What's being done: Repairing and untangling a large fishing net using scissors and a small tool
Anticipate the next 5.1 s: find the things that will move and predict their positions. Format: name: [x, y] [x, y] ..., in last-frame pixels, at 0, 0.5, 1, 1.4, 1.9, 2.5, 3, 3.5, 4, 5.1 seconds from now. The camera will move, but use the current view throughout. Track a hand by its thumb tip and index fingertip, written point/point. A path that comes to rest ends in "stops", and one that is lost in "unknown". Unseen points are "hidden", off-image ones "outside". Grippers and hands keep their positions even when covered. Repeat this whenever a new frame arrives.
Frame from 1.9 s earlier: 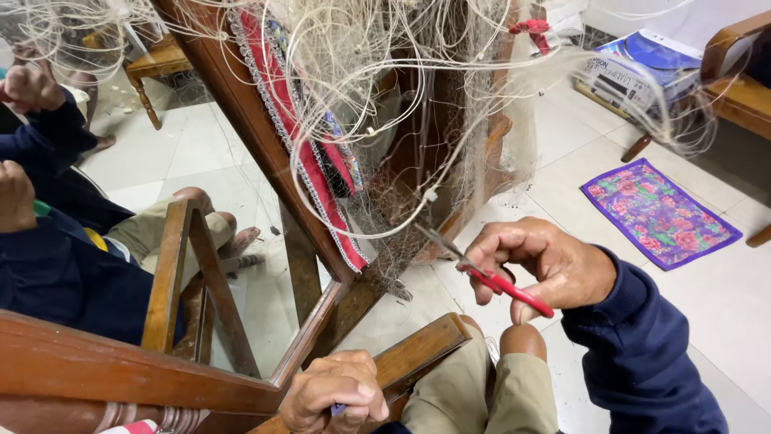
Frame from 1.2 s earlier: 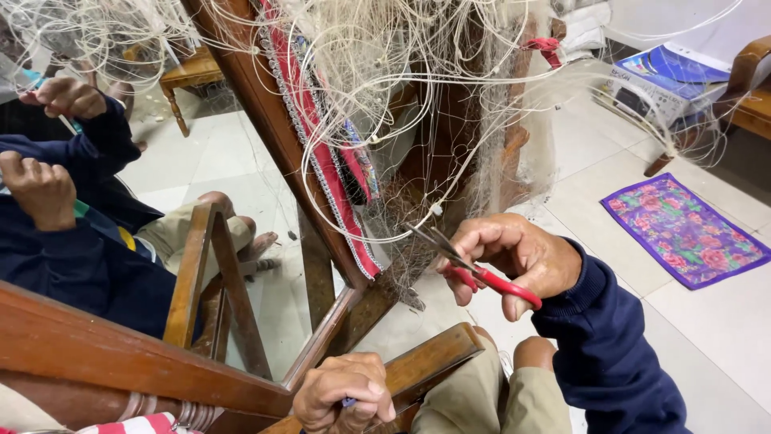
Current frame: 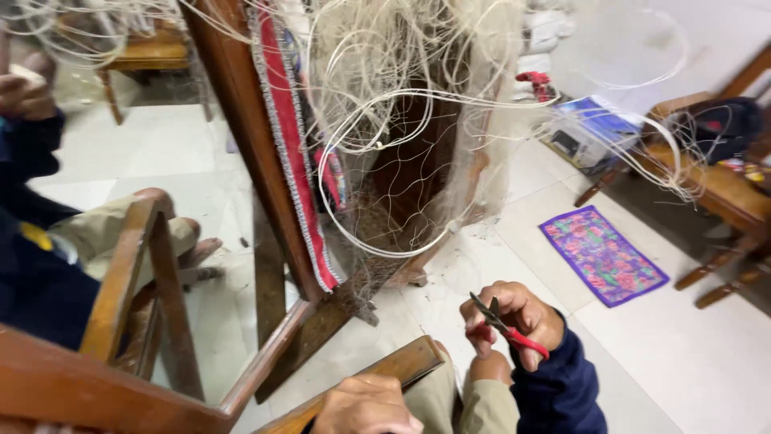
red-handled scissors: [502, 328] [502, 313] [515, 296] [511, 292] [484, 292] [499, 275] [506, 271] [510, 282] [535, 290] [513, 289]
purple netting needle: outside outside [431, 433] [429, 408] [434, 420] [414, 394] [399, 378] [395, 377] [427, 378] [419, 361]
tangled white fishing net: [398, 102] [395, 111] [403, 110] [415, 110] [406, 104] [416, 105] [415, 109] [417, 113] [414, 115] [409, 113]
left hand: outside/[419, 430] outside/[469, 429] outside/[459, 427] [451, 409]/[457, 407] [457, 410]/[459, 417] [440, 400]/[443, 394] [419, 383]/[424, 376] [419, 376]/[424, 370] [446, 382]/[453, 373] [440, 367]/[446, 357]
right hand: [535, 365]/[470, 328] [534, 358]/[468, 317] [547, 344]/[474, 294] [552, 340]/[477, 286] [528, 337]/[454, 287] [538, 322]/[466, 270] [543, 318]/[477, 267] [544, 328]/[481, 274] [564, 338]/[499, 286] [534, 341]/[486, 278]

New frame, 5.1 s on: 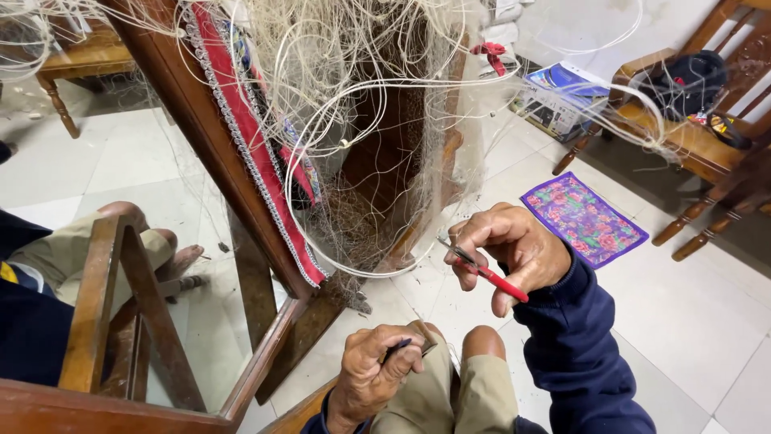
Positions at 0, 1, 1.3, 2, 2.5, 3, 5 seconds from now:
red-handled scissors: [477, 266] [472, 258] [479, 262] [493, 300] [513, 336] [463, 381] hidden
purple netting needle: [396, 347] [386, 345] [384, 342] [379, 352] [410, 304] [463, 343] [531, 331]
tangled white fishing net: [361, 96] [362, 95] [364, 96] [383, 101] stops
left hand: [417, 350]/[422, 340] [406, 347]/[411, 339] [404, 345]/[408, 336] [399, 356]/[404, 345] [419, 308]/[429, 302] [474, 344]/[455, 357] [546, 330]/[543, 335]
right hand: [500, 315]/[451, 258] [492, 309]/[447, 255] [521, 321]/[445, 259] [499, 345]/[448, 261] [488, 348]/[500, 327] [454, 380]/[464, 363] unknown

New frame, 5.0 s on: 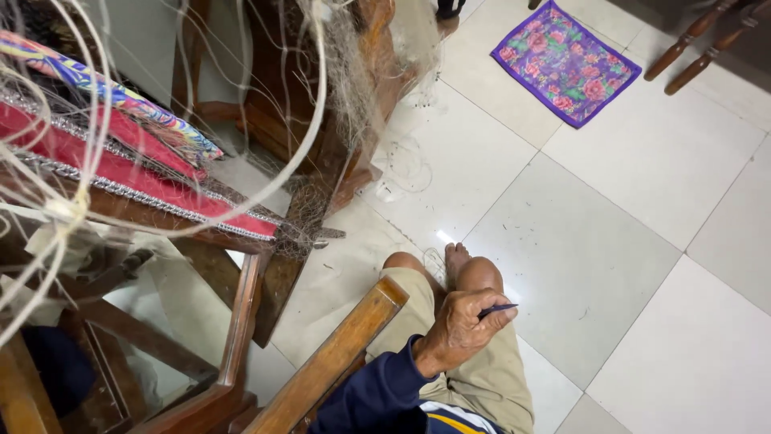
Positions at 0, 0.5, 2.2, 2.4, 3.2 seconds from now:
purple netting needle: [496, 310] [422, 292] hidden outside [427, 134]
left hand: [514, 310]/[511, 310] [443, 291]/[446, 293] unknown

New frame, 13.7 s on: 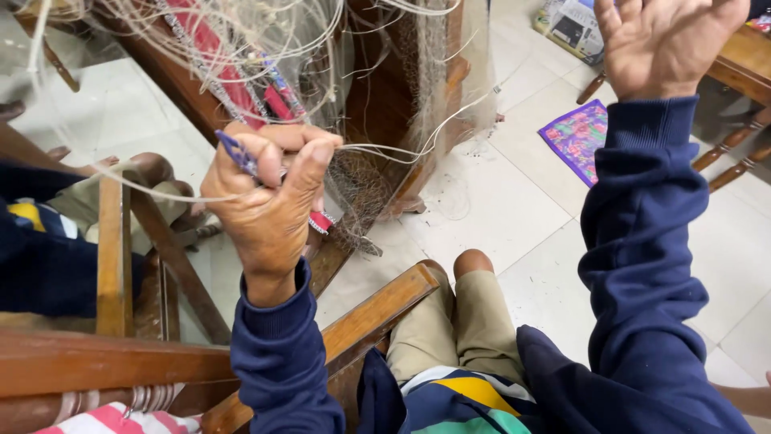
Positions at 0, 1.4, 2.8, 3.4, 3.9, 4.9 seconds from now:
purple netting needle: [239, 154] [307, 114] [315, 84] [318, 128] [284, 75] hidden
tangled white fishing net: [325, 72] [324, 23] [332, 43] [341, 36] [327, 55] [279, 9]
left hand: [320, 137]/[272, 182] [369, 107]/[330, 141] [376, 87]/[335, 108] [339, 134]/[340, 133] [313, 105]/[343, 96] outside
right hand: outside [434, 46]/[415, 19] [459, 84]/[457, 89] [461, 87]/[459, 89] [451, 84]/[451, 87] [473, 94]/[469, 99]

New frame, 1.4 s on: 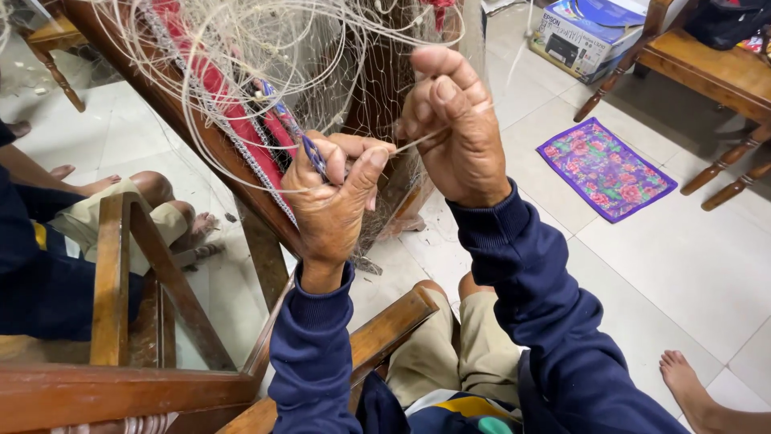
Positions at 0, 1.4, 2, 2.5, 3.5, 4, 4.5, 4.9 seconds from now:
purple netting needle: [313, 154] [321, 126] [323, 165] [293, 134] hidden hidden hidden hidden
tangled white fishing net: [331, 66] [339, 86] [347, 76] [334, 95] [287, 59] [299, 56] [284, 60] [315, 64]
left hand: [376, 146]/[336, 181] [382, 129]/[341, 149] [345, 171]/[345, 168] [323, 165]/[352, 149] outside/[417, 10] outside/[508, 31] unknown
right hand: [440, 87]/[420, 60] [465, 123]/[462, 127] [467, 125]/[465, 126] [457, 123]/[457, 125] [480, 135]/[475, 138] [486, 137]/[480, 138] [492, 142]/[484, 144] [500, 141]/[497, 145]

